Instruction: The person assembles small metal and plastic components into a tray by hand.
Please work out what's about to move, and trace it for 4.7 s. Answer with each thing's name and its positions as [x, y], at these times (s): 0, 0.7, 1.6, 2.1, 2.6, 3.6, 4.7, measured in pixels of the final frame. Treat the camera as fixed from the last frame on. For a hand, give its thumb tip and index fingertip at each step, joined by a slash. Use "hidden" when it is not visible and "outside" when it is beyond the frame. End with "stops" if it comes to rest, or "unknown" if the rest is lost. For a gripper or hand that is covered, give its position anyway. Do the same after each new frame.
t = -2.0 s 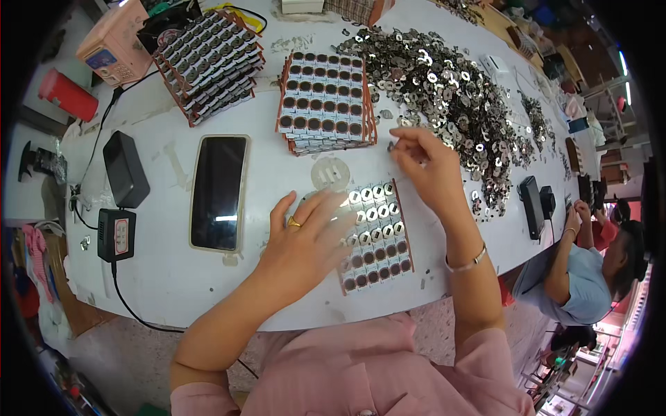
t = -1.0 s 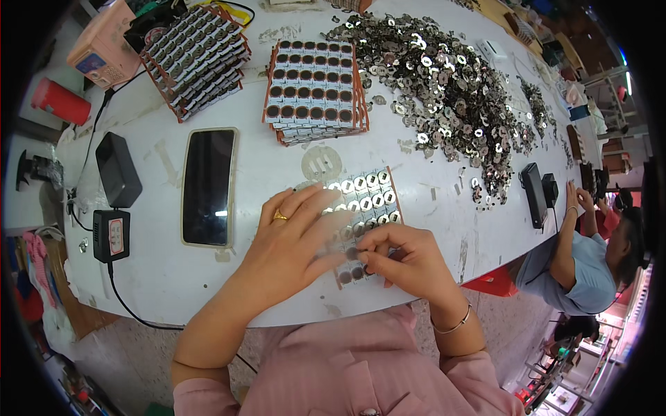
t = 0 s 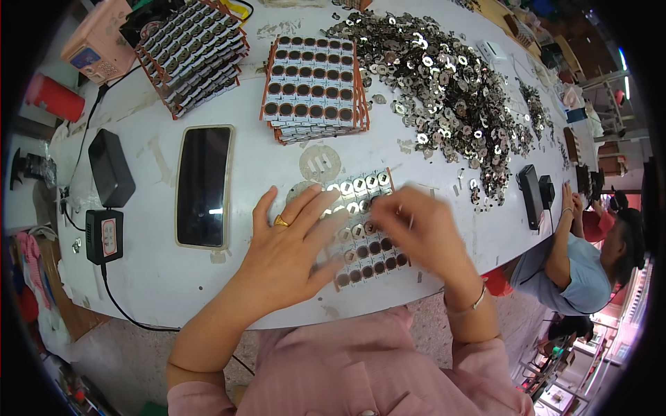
small metal disc: hidden [377, 178] [357, 221] [366, 252] [379, 246] [361, 254] hidden
left hand: [333, 264]/[341, 215] [344, 260]/[346, 219] [281, 203]/[268, 159] [224, 173]/[198, 126] [224, 169]/[201, 116] [338, 293]/[337, 272] [345, 292]/[354, 264]
right hand: [377, 216]/[380, 209] [383, 185]/[379, 153] [372, 241]/[357, 219] [382, 257]/[370, 246] [387, 259]/[380, 244] [371, 257]/[367, 245] [410, 119]/[403, 102]

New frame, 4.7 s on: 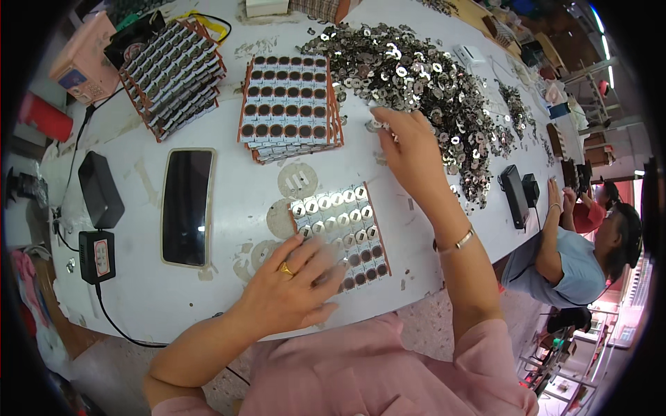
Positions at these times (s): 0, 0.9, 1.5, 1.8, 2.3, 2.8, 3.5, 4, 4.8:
small metal disc: hidden [353, 137] [332, 256] [337, 269] [344, 267] [348, 263] hidden hidden hidden
small metal disc: hidden hidden hidden hidden hidden hidden [370, 140] [357, 257] [356, 255]
left hand: [330, 303]/[336, 275] [327, 304]/[333, 274] [326, 276]/[317, 265] [329, 284]/[327, 270] [334, 305]/[335, 278] [334, 304]/[331, 275] [330, 298]/[341, 269] [330, 298]/[344, 270] [331, 298]/[338, 269]
right hand: [384, 131]/[376, 115] [365, 152]/[353, 133] [335, 252]/[326, 234] [350, 269]/[344, 255] [353, 271]/[351, 265] [351, 272]/[355, 260] [379, 159]/[371, 137] [370, 252]/[356, 248] [359, 261]/[361, 252]

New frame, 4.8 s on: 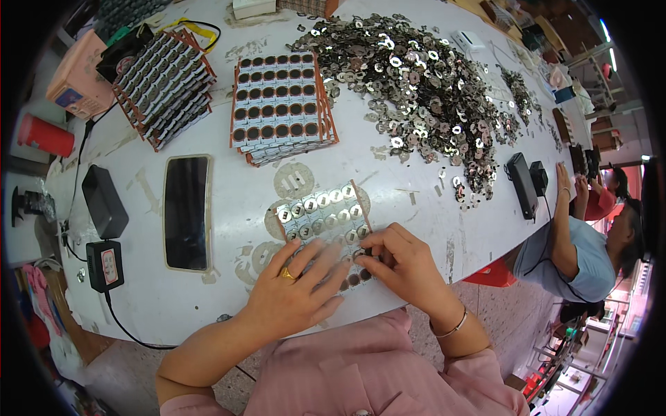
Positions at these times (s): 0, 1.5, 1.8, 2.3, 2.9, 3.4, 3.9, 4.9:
small metal disc: hidden [329, 256] [342, 254] [364, 239] [367, 241] stops
small metal disc: hidden [369, 169] [369, 169] [369, 169] [369, 169] [362, 167] [329, 276] [321, 287]
left hand: [335, 297]/[340, 267] [318, 266]/[315, 258] [312, 267]/[311, 263] [321, 279]/[330, 275] [323, 280]/[328, 274] [323, 274]/[327, 270] [309, 248]/[309, 245] [307, 249]/[309, 244]
right hand: [362, 259]/[364, 250] [334, 263]/[325, 248] [354, 274]/[350, 269] [375, 239]/[366, 234] [372, 254]/[371, 238] [374, 168]/[365, 150] [344, 280]/[337, 274] [328, 296]/[330, 284]

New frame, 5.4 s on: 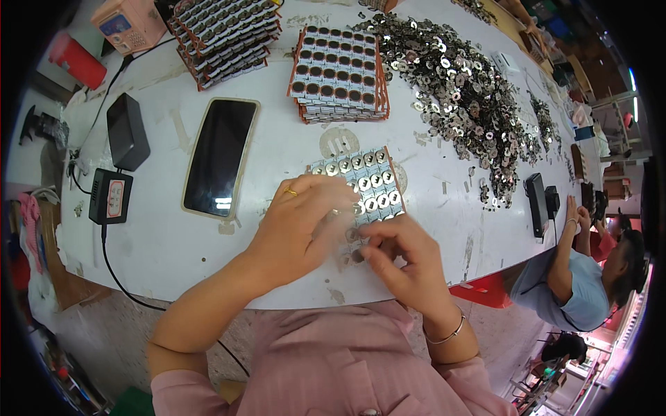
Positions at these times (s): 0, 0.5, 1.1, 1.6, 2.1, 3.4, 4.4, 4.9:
small metal disc: hidden hidden hidden hidden hidden hidden [391, 116] [402, 216]
left hand: [338, 216]/[342, 211] [346, 247]/[352, 237] [329, 276]/[343, 264] [337, 276]/[337, 265] [339, 275]/[337, 266] [335, 280]/[343, 263] [333, 278]/[335, 255] [341, 281]/[350, 271]
right hand: [366, 255]/[365, 230] [372, 243]/[370, 224] [373, 259]/[367, 253] [360, 259]/[363, 254] [363, 272]/[367, 252] [439, 168]/[432, 145] [393, 133]/[389, 113] [413, 222]/[404, 215]

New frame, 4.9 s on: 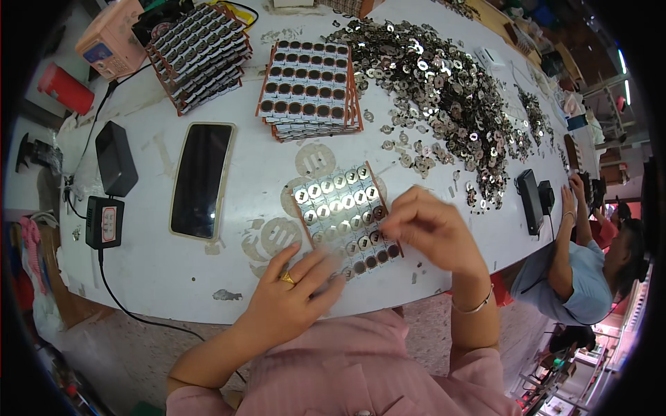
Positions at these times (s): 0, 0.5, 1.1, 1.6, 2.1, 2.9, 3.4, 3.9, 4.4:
small metal disc: [382, 228] [364, 267] [357, 270] hidden hidden hidden hidden hidden hidden
small metal disc: hidden hidden hidden hidden [391, 173] [363, 265] [361, 267] hidden hidden
small metal disc: hidden hidden hidden hidden hidden hidden hidden [383, 129] [393, 208]
left hand: [327, 293]/[335, 283] [324, 293]/[342, 279] [331, 294]/[341, 278] [329, 290]/[350, 276] [330, 288]/[345, 271] [341, 285]/[350, 273] [344, 286]/[344, 275] [338, 281]/[349, 271] [338, 285]/[352, 272]
right hand: [393, 233]/[384, 226] [372, 270]/[370, 263] [361, 273]/[363, 261] [382, 232]/[377, 215] [396, 170]/[393, 155] [373, 266]/[370, 255] [365, 271]/[368, 261] [386, 143]/[384, 126] [403, 200]/[391, 191]

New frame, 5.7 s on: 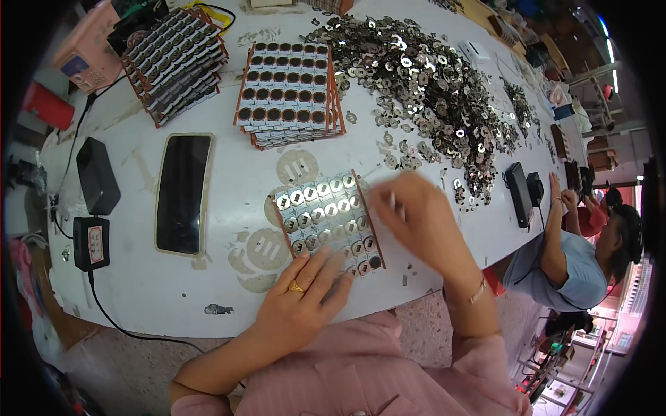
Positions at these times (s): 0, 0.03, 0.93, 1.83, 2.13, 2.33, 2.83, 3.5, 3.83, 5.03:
orange-edged component tray: [328, 227] [328, 227] [328, 227] [324, 230] [332, 273] [329, 307] [175, 35] [173, 43] stops
orange-edged component tray: [284, 84] [284, 84] [284, 84] [284, 84] [284, 84] [285, 83] [282, 86] [331, 239] [345, 246] [371, 260]
left hand: [331, 293]/[344, 280] [331, 293]/[344, 280] [326, 292]/[353, 275] [327, 299]/[351, 275] [319, 326]/[338, 303] [310, 352]/[327, 337] [136, 55]/[155, 21] [245, 220]/[263, 189] [310, 290]/[326, 269] [328, 280]/[330, 267]
right hand: [378, 212]/[376, 200] [381, 185]/[376, 171] [375, 268]/[367, 251] [371, 287]/[371, 269] [375, 260]/[367, 231] [327, 152]/[321, 118] [325, 141]/[317, 131] [381, 289]/[376, 284] [405, 218]/[399, 200] [369, 219]/[363, 208]

